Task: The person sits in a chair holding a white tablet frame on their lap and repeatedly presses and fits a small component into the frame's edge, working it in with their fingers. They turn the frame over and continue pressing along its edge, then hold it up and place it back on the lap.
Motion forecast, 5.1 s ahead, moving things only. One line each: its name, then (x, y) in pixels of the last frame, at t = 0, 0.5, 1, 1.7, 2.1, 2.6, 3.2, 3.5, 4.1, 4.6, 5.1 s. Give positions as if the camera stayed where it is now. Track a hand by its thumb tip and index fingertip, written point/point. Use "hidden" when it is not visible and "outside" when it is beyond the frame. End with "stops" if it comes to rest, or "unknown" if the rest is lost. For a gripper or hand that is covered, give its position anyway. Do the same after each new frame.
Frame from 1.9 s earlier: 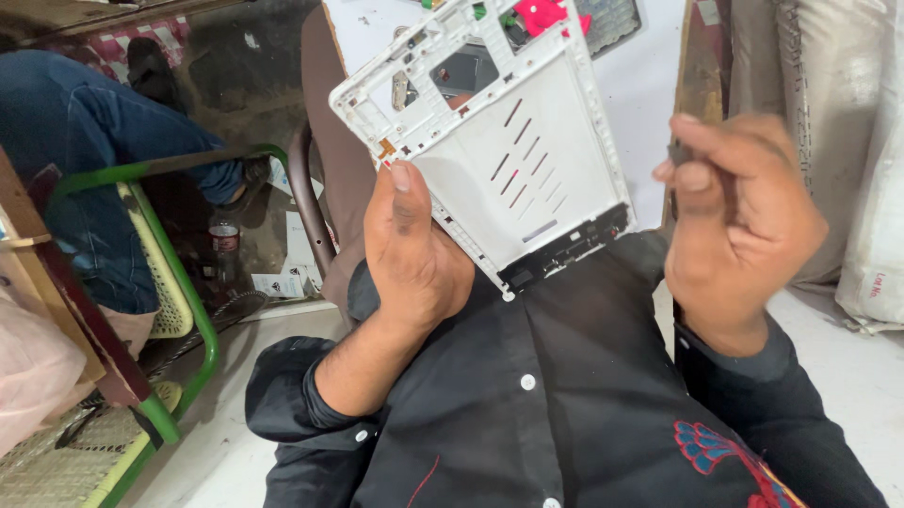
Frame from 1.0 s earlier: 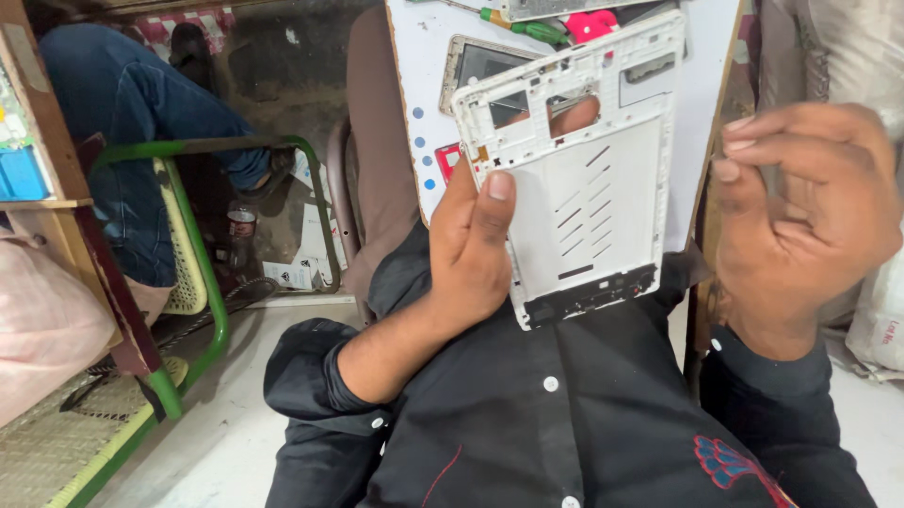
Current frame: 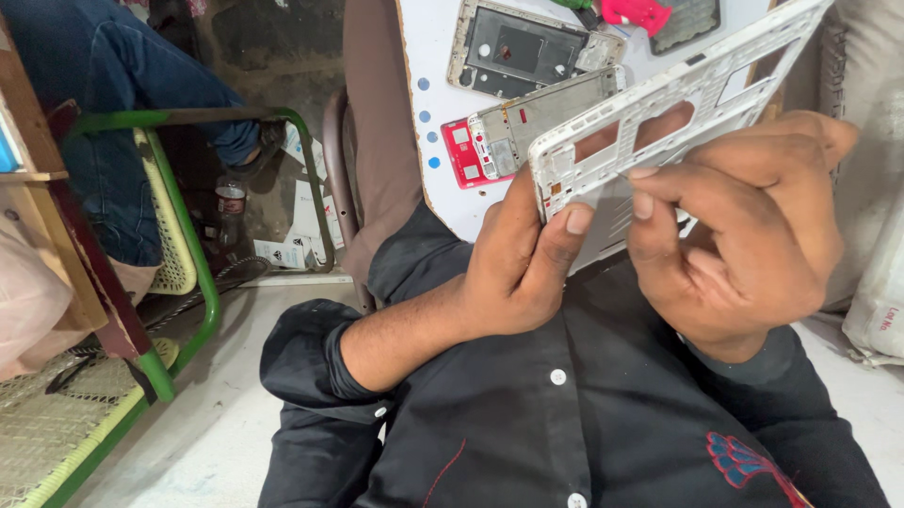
white tablet frame: (664, 120) (691, 137) (679, 168) (644, 141) (700, 249) (652, 129) (605, 83) (595, 79) (590, 140) (587, 166) (575, 175)
small thin metal piece: hidden hidden hidden (784, 115) outside hidden hidden hidden (586, 259) (581, 266) (566, 269)
left hand: (575, 212)/(581, 144) (606, 230)/(609, 161) (625, 221)/(633, 157) (559, 142)/(552, 71) (577, 288)/(658, 202) (547, 192)/(594, 126) (520, 164)/(552, 116) (521, 166)/(546, 126) (510, 233)/(541, 191) (536, 245)/(561, 184) (519, 230)/(548, 207)
right hand: (623, 199)/(641, 171) (677, 232)/(671, 190) (680, 198)/(683, 203) (808, 121)/(794, 122) outside outside (676, 182)/(710, 147) (653, 201)/(671, 171) (598, 261)/(608, 243) (590, 265)/(601, 260) (581, 276)/(586, 281)

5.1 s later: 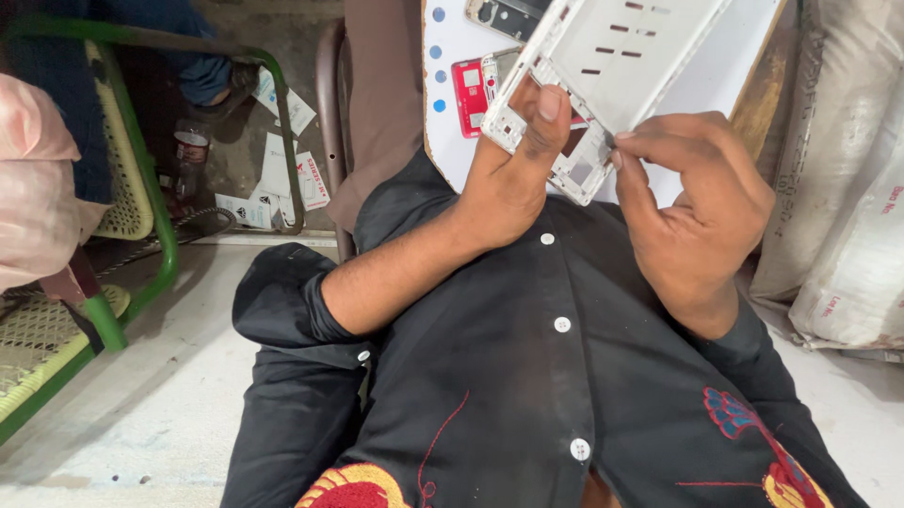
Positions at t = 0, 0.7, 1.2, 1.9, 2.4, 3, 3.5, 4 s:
white tablet frame: (621, 40) (605, 73) (595, 81) (591, 82) (593, 75) (610, 44) (616, 42) (608, 49)
small thin metal piece: (606, 135) (599, 162) (590, 174) (591, 176) (591, 177) (574, 176) (590, 168) (585, 161)
left hand: (555, 97)/(579, 90) (541, 120)/(569, 121) (527, 126)/(550, 127) (513, 148)/(540, 139) (510, 146)/(540, 132) (526, 132)/(541, 169) (539, 126)/(572, 123) (542, 119)/(569, 129)
right hand: (619, 148)/(630, 144) (616, 180)/(666, 163) (603, 181)/(650, 181) (594, 175)/(643, 185) (597, 183)/(639, 189) (581, 184)/(613, 189) (591, 180)/(625, 183) (594, 181)/(620, 188)

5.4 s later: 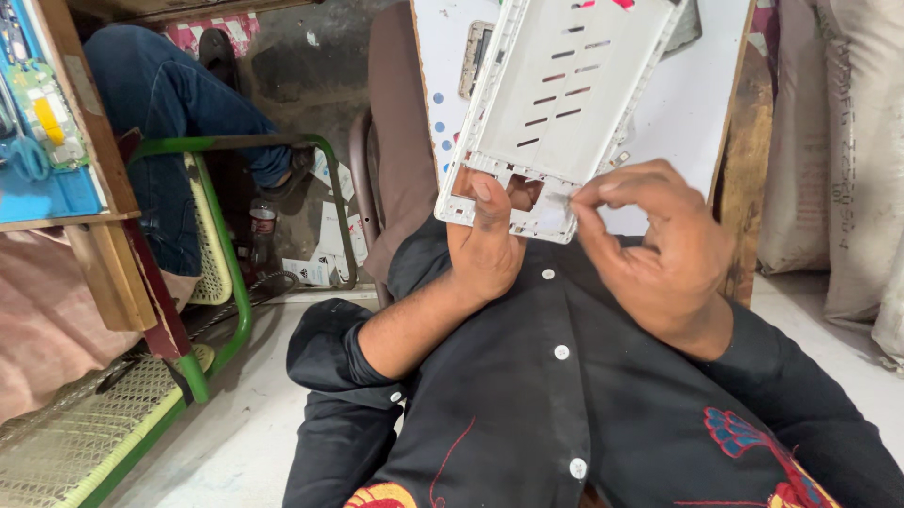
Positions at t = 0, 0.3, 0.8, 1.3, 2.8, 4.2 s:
white tablet frame: (562, 93) (566, 93) (565, 100) (553, 104) (580, 82) (589, 26)
small thin metal piece: (566, 199) (571, 189) (585, 207) (628, 196) hidden (655, 95)
left hand: (483, 189)/(503, 134) (489, 199)/(515, 156) (482, 195)/(511, 146) (466, 200)/(479, 142) (503, 135)/(544, 106) (516, 142)/(522, 50)
right hand: (574, 202)/(613, 181) (574, 195)/(616, 186) (596, 215)/(640, 188) (626, 205)/(648, 171) (720, 115)/(719, 99) (664, 102)/(639, 78)

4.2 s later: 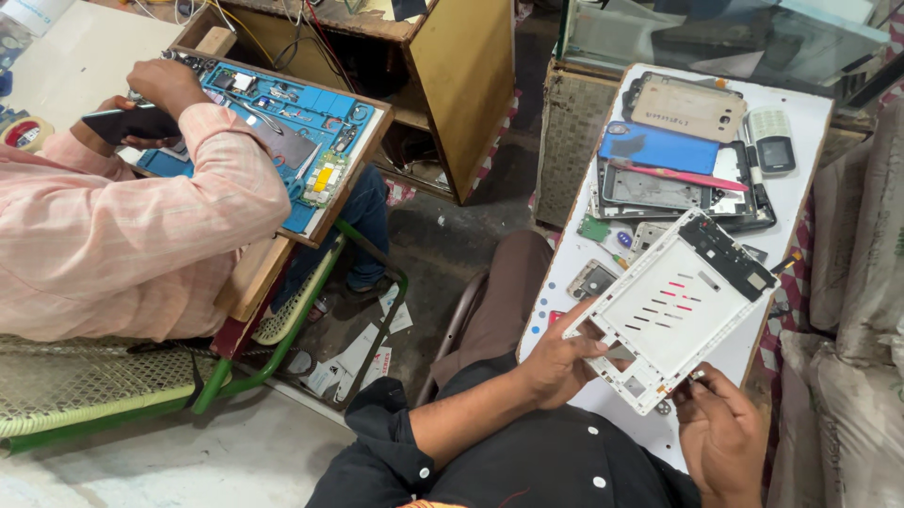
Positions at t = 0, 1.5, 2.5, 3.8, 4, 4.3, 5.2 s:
white tablet frame: (672, 308) (705, 329) (651, 263) (652, 247) stops
small thin metal piece: (695, 377) hidden hidden hidden hidden hidden (687, 346)
left hand: (603, 348)/(623, 300) (633, 351)/(655, 342) (620, 314)/(642, 312) (623, 299)/(644, 297) (621, 299)/(639, 291) (620, 298)/(637, 292) (619, 314)/(636, 303)
right hand: (701, 384)/(685, 361) (737, 380)/(714, 385) (721, 352)/(732, 330) (736, 343)/(741, 335) (742, 338)/(751, 336) (743, 348)/(747, 347) (687, 353)/(704, 338)

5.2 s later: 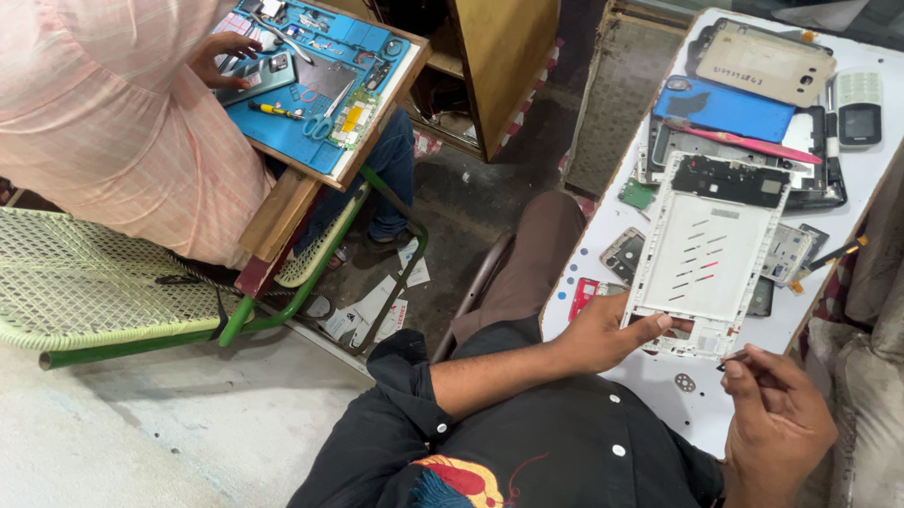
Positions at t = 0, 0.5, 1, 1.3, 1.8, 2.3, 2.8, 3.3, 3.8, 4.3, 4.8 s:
white tablet frame: (703, 257) (633, 228) (650, 261) (650, 263) (653, 263) (677, 288) (722, 292) (729, 319) (720, 319) (712, 297) (704, 295)
small thin metal piece: (732, 360) (751, 376) (674, 384) (686, 385) (705, 386) (725, 388) (759, 389) hidden hidden hidden hidden
left hand: (664, 320)/(683, 310) (623, 293)/(643, 289) (628, 339)/(649, 327) (630, 343)/(651, 331) (632, 344)/(653, 332) (640, 366)/(657, 365) (678, 370)/(690, 370) (681, 382)/(686, 388) (680, 384)/(691, 387) (675, 366)/(687, 370) (667, 365)/(681, 366)
right hand: (731, 367)/(751, 354) (757, 382)/(760, 377) (686, 398)/(692, 388) (708, 397)/(715, 392) (714, 395)/(728, 391) (736, 401)/(744, 404) (767, 414)/(759, 404) (791, 453)/(773, 444) (780, 441)/(762, 432) (804, 441)/(776, 434) (784, 454)/(768, 446)

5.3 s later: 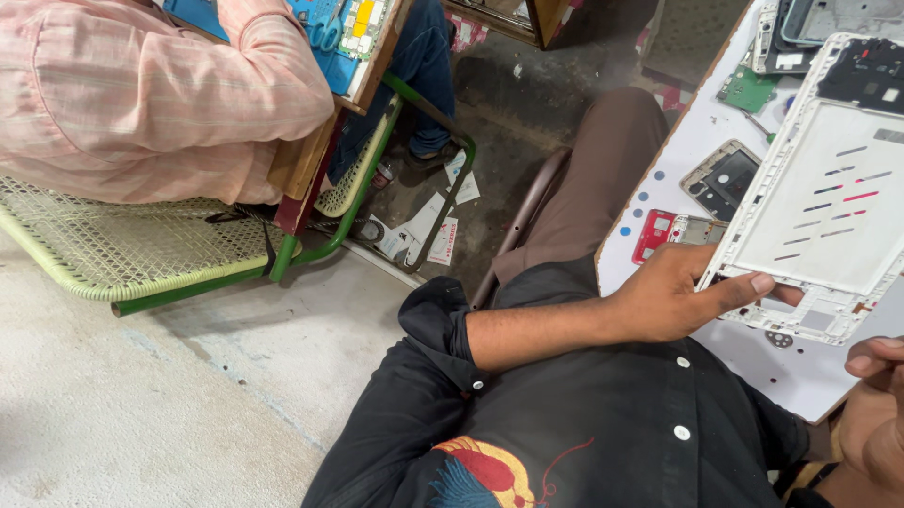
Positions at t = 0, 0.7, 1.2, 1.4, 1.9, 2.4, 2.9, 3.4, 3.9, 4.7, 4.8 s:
white tablet frame: (836, 192) (835, 194) (838, 193) (837, 194) (837, 190) (840, 189) (841, 199) (841, 194) (848, 195) (848, 202) (850, 205)
small thin metal piece: hidden hidden hidden hidden hidden hidden (799, 306) (805, 322) (792, 326) stops
left hand: (762, 286)/(782, 289) (764, 288)/(783, 290) (767, 288)/(788, 291) (768, 289)/(785, 292) (765, 287)/(783, 292) (771, 287)/(784, 286) (772, 298)/(777, 287) (774, 308)/(783, 285) (776, 312)/(787, 291) (773, 324)/(786, 294) (776, 328)/(789, 297)
right hand: outside/(870, 378) outside/(868, 376) outside/(867, 376) outside/(866, 375) (896, 371)/(880, 371) (869, 359)/(867, 349) (810, 340)/(816, 324) (812, 351)/(818, 339) (802, 343)/(813, 341) stops

